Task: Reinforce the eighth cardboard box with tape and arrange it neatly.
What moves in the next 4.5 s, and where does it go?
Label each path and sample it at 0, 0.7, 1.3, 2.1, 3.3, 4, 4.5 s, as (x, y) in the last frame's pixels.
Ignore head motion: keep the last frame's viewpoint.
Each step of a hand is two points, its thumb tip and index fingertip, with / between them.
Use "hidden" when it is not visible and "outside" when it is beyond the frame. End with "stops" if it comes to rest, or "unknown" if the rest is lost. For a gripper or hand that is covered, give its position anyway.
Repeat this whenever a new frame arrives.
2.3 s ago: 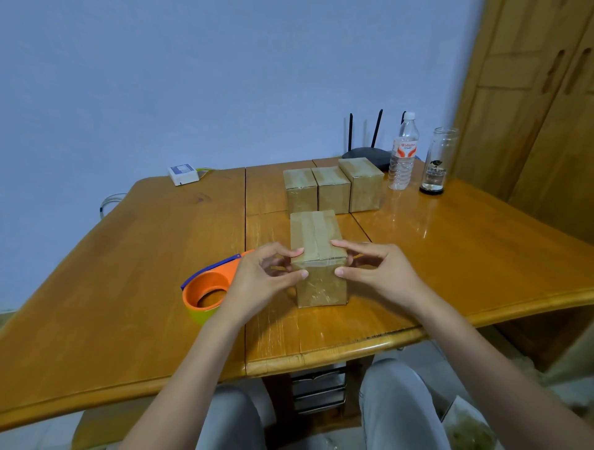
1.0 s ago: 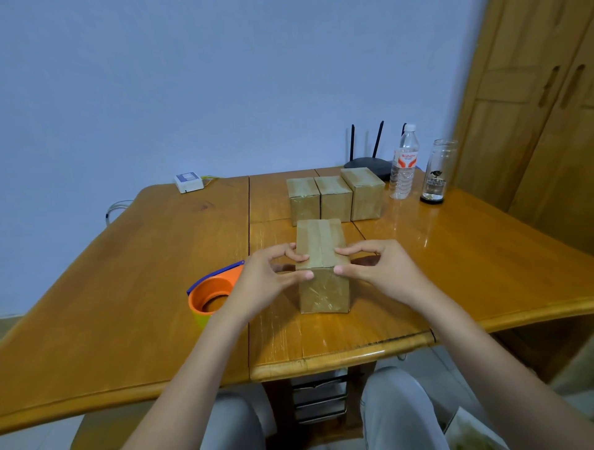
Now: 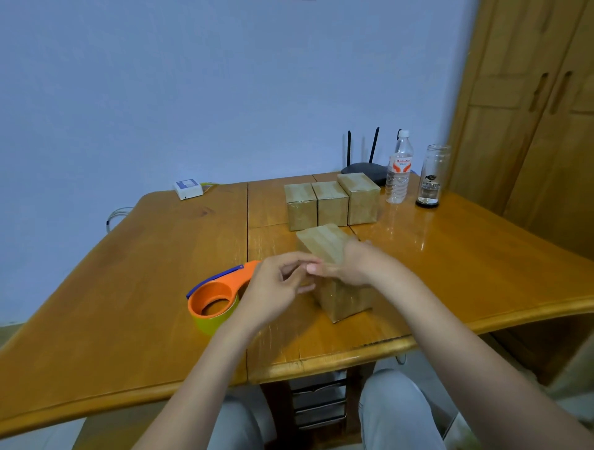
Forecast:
orange and blue tape dispenser with yellow-green roll: (220, 295) (220, 295) (220, 295) (236, 285) (207, 281) (203, 276) (233, 271)
left hand: (305, 265)/(321, 262) (316, 243)/(309, 242) (303, 235)/(292, 227) (236, 290)/(230, 287) (201, 283)/(206, 287) (206, 274)/(204, 273) (222, 258)/(232, 248)
right hand: (303, 265)/(349, 241) (316, 239)/(347, 217) (319, 210)/(333, 195) (296, 223)/(301, 208) (300, 216)/(308, 219) (335, 240)/(324, 240) (354, 243)/(348, 240)

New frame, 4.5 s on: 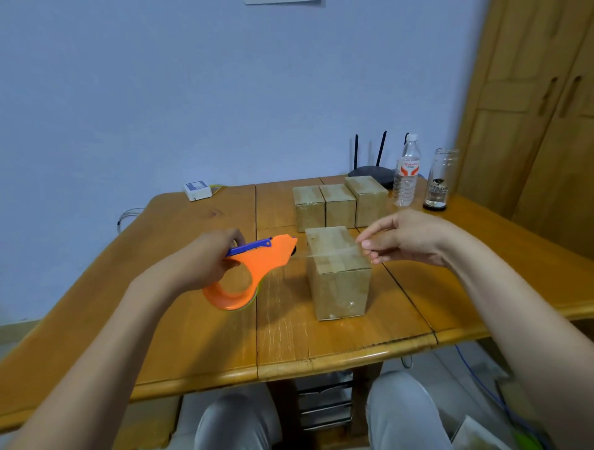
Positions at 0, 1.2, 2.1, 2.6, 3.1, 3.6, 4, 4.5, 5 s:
orange and blue tape dispenser with yellow-green roll: (248, 269) (275, 287) (274, 287) (241, 292) (257, 292) (238, 273) (236, 290) stops
left hand: (234, 258)/(243, 248) (249, 286)/(268, 270) (249, 291)/(266, 269) (237, 285)/(251, 265) (235, 263)/(269, 258) (221, 249)/(230, 246) (220, 290)/(230, 274) (343, 309)/(326, 255) (309, 297)/(311, 285)
right hand: (363, 245)/(358, 242) (375, 275)/(378, 279) (319, 297)/(318, 249) (318, 296)/(318, 249) (318, 295)/(318, 248) (317, 295)/(317, 249) (331, 254)/(318, 249) (360, 246)/(357, 233) (338, 258)/(344, 238)

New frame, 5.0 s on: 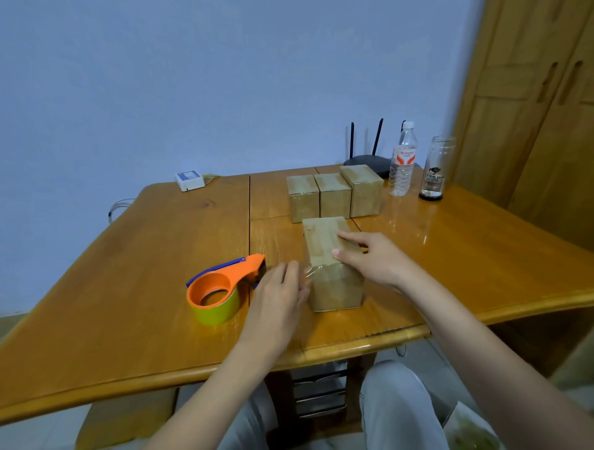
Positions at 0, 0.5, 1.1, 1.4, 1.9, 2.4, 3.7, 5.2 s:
brown cardboard box: (332, 264) (332, 265) (332, 264) (331, 264) (330, 264) (331, 263) (321, 268) (320, 268)
left hand: (302, 288)/(303, 276) (303, 286)/(298, 255) (302, 284)/(314, 277) (304, 285)/(311, 278) (300, 265)/(290, 259) (308, 273)/(303, 266) (298, 279)/(303, 254) (309, 276)/(302, 261)
right hand: (331, 248)/(338, 228) (331, 249)/(335, 228) (329, 249)/(334, 228) (328, 250)/(334, 229) (327, 249)/(333, 228) (337, 242)/(331, 228) (351, 273)/(340, 242) (340, 276)/(335, 247)

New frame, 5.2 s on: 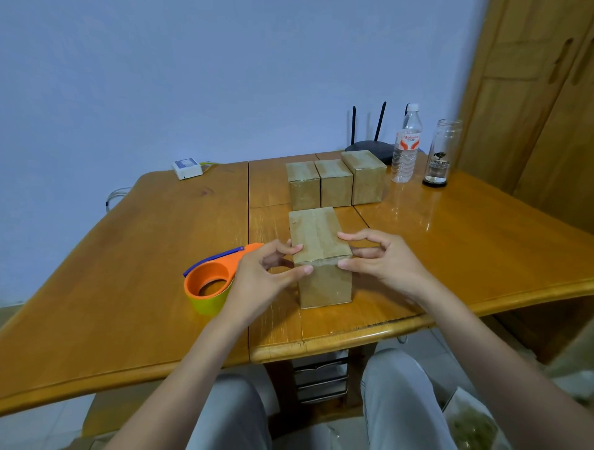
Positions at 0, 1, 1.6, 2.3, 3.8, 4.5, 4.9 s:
orange and blue tape dispenser with yellow-green roll: (217, 276) (217, 276) (217, 276) (217, 276) (217, 276) (224, 276) (234, 263)
left hand: (309, 266)/(303, 250) (312, 264)/(299, 255) (318, 270)/(300, 256) (323, 270)/(301, 258) (310, 238)/(311, 236) (208, 277)/(227, 243) (230, 271)/(221, 273)
right hand: (341, 266)/(337, 236) (338, 263)/(321, 235) (335, 268)/(321, 238) (328, 268)/(320, 239) (317, 268)/(330, 221) (285, 233)/(296, 207) (287, 225)/(295, 202)

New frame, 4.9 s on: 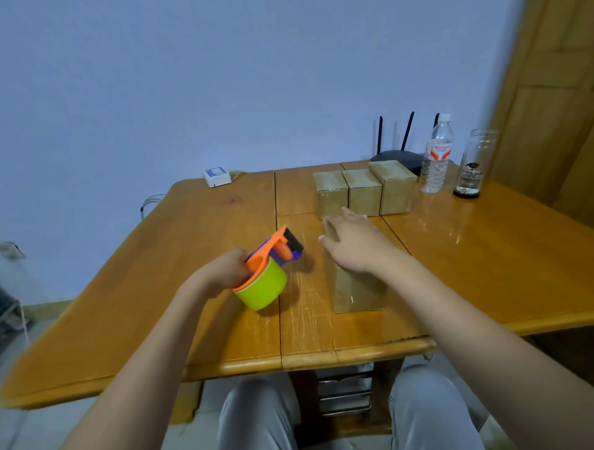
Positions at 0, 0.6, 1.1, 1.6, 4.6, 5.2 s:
orange and blue tape dispenser with yellow-green roll: (267, 269) (257, 269) (254, 280) (242, 273) (287, 281) (291, 281)
left hand: (261, 277)/(253, 278) (256, 265)/(255, 272) (256, 286)/(261, 281) (238, 290)/(250, 282) (265, 282)/(283, 262) (267, 282)/(284, 265)
right hand: (319, 233)/(327, 211) (283, 241)/(296, 222) (290, 250)/(300, 247) (324, 226)/(334, 223) (320, 285)/(324, 237) (342, 287)/(361, 234)

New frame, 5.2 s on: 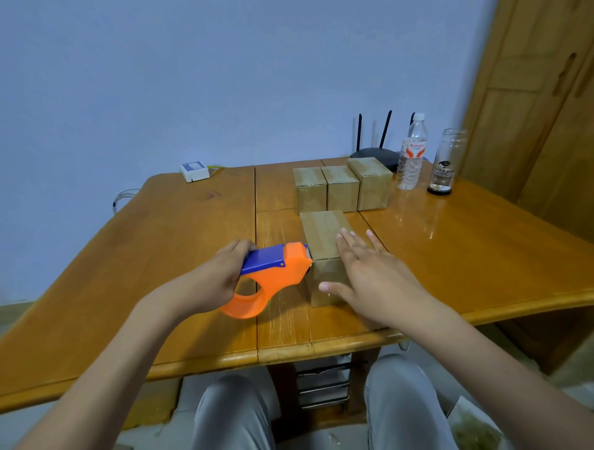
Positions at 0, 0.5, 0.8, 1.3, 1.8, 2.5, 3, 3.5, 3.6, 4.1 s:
orange and blue tape dispenser with yellow-green roll: (266, 276) (258, 273) (246, 275) (245, 278) (266, 260) (229, 277) (221, 279) stops
left hand: (244, 278)/(261, 260) (239, 278)/(254, 257) (221, 280)/(239, 260) (215, 269)/(248, 255) (259, 224)/(286, 230) (217, 275)/(226, 257) (287, 249)/(292, 248) (310, 261)/(309, 263) (308, 265)/(310, 263) (305, 277)/(306, 271)
right hand: (318, 280)/(337, 229) (298, 289)/(312, 227) (299, 288)/(314, 228) (298, 289)/(312, 229) (295, 290)/(312, 229) (309, 238)/(314, 235) (368, 232)/(360, 236) (364, 252)/(358, 262) (363, 253)/(359, 262) (364, 269)/(362, 270)

